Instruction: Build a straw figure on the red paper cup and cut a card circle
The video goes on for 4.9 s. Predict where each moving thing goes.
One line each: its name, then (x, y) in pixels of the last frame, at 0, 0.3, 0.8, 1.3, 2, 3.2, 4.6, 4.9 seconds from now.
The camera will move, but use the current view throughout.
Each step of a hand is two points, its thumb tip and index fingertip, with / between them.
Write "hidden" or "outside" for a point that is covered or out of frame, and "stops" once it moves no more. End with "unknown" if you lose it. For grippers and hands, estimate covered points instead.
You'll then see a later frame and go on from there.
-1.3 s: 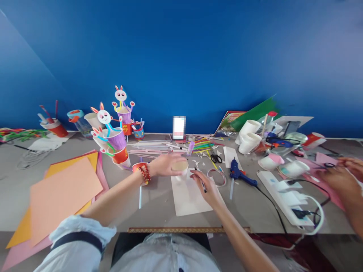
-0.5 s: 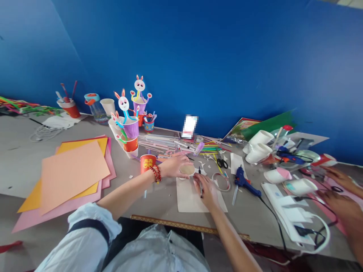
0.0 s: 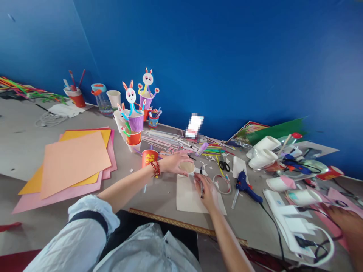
black and white pen: (201, 182) (201, 183) (211, 187) (190, 187) (186, 187) (202, 173) (211, 175) (193, 189)
right hand: (197, 181)/(194, 175) (197, 181)/(193, 175) (207, 179)/(204, 172) (187, 184)/(183, 182) (184, 184)/(181, 184) (200, 173)/(199, 175) (208, 174)/(207, 177) (191, 190)/(189, 190)

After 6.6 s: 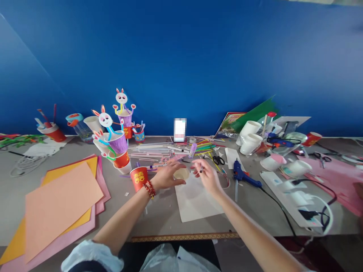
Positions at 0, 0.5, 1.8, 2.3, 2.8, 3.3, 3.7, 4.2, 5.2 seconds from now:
black and white pen: (199, 169) (188, 170) (197, 162) (169, 158) (167, 163) (168, 162) (163, 161) (162, 162) (170, 156)
right hand: (196, 165)/(193, 164) (187, 172)/(186, 168) (191, 160)/(187, 157) (168, 160)/(168, 162) (167, 165)/(167, 165) (166, 163)/(167, 164) (164, 166)/(165, 166) (163, 171)/(162, 170) (169, 163)/(171, 166)

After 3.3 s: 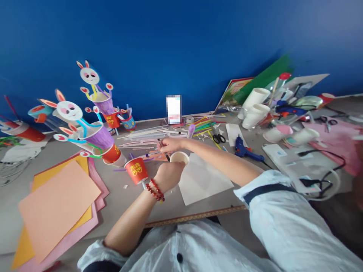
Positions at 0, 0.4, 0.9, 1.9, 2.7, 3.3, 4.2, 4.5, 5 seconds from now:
white paper cup: (179, 159) (180, 160) (181, 161) (180, 160) (180, 159) (180, 160) (181, 161) (175, 150) (161, 130)
black and white pen: (164, 150) (158, 150) (157, 151) (166, 143) (179, 142) (194, 148) (207, 158) (215, 160) (210, 161)
left hand: (176, 170)/(180, 166) (178, 167)/(178, 165) (179, 167)/(177, 164) (180, 166)/(178, 164) (180, 166)/(179, 165) (179, 166)/(179, 167) (180, 167)/(180, 165) (174, 158)/(172, 161) (162, 133)/(162, 136)
right hand: (163, 151)/(163, 152) (160, 154)/(161, 155) (160, 159)/(159, 159) (165, 150)/(168, 154) (177, 144)/(180, 149) (190, 150)/(191, 153) (205, 158)/(205, 162) (215, 159)/(212, 161) (208, 162)/(205, 160)

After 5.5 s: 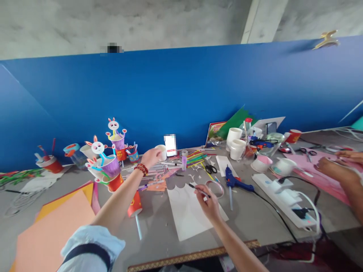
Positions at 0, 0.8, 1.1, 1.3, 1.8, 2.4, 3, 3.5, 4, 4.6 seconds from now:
white paper cup: (161, 153) (199, 170) stops
black and white pen: (200, 190) (226, 189) (213, 188) (208, 188) (206, 186) (201, 194) (166, 173) hidden hidden hidden
black pen cap: (179, 175) (179, 175) (179, 175) (179, 176) (183, 183) (188, 197) (171, 174) hidden hidden hidden
white card sheet: (193, 211) (193, 211) (193, 211) (193, 211) (193, 211) (193, 211) (193, 211) (191, 216) (190, 219) (188, 214)
left hand: (165, 158)/(163, 155) (196, 173)/(199, 167) (176, 169)/(176, 171) (181, 174)/(180, 169) (180, 183)/(183, 183) (185, 199)/(186, 200) (165, 174)/(168, 176) (184, 251)/(186, 226) (186, 258)/(184, 223) (170, 251)/(169, 224)
right hand: (198, 191)/(196, 189) (221, 186)/(220, 182) (211, 187)/(209, 185) (206, 188)/(204, 187) (206, 184)/(202, 187) (204, 188)/(205, 194) (204, 198)/(202, 198) (203, 218)/(198, 214) (180, 200)/(178, 195) (178, 187)/(177, 187)

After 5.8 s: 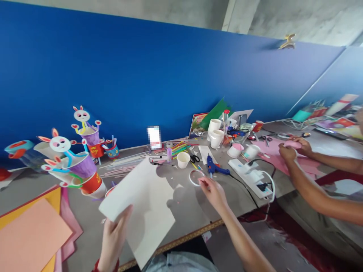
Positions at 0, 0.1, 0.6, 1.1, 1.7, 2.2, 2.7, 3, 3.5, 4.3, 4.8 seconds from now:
white card sheet: (157, 214) (155, 215) (150, 222) (146, 221) (155, 220) (156, 223) (156, 223) (155, 223) (155, 224) (147, 232) (141, 235)
black scissors: (194, 158) (194, 158) (194, 156) (181, 192) (179, 197) (181, 199) stops
right hand: (201, 181)/(198, 182) (201, 175)/(199, 175) (193, 155)/(195, 155) (185, 199)/(182, 192) (182, 211)/(181, 205) (181, 215)/(183, 207) (178, 209)/(183, 207) (180, 208)/(186, 208) (181, 209)/(186, 210) (176, 206)/(185, 207) (179, 207)/(187, 208)

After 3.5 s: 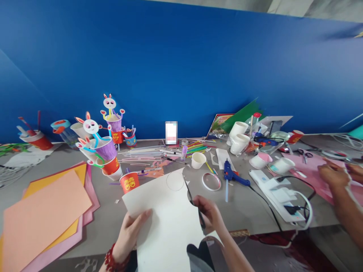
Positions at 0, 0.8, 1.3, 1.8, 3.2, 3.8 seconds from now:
white card sheet: (167, 219) (161, 226) (155, 226) (149, 229) (142, 229) (139, 229)
black scissors: (193, 200) (192, 201) (194, 202) (195, 203) (196, 204) (199, 206)
left hand: (150, 209)/(150, 208) (146, 207)/(146, 206) (142, 206)/(143, 202) (141, 204)/(144, 199) (138, 200)/(144, 192) (138, 199)/(146, 186)
right hand: (191, 210)/(197, 212) (187, 206)/(196, 209) (190, 207)/(199, 211) (189, 207)/(197, 210) (193, 210)/(203, 211) (195, 213)/(205, 211)

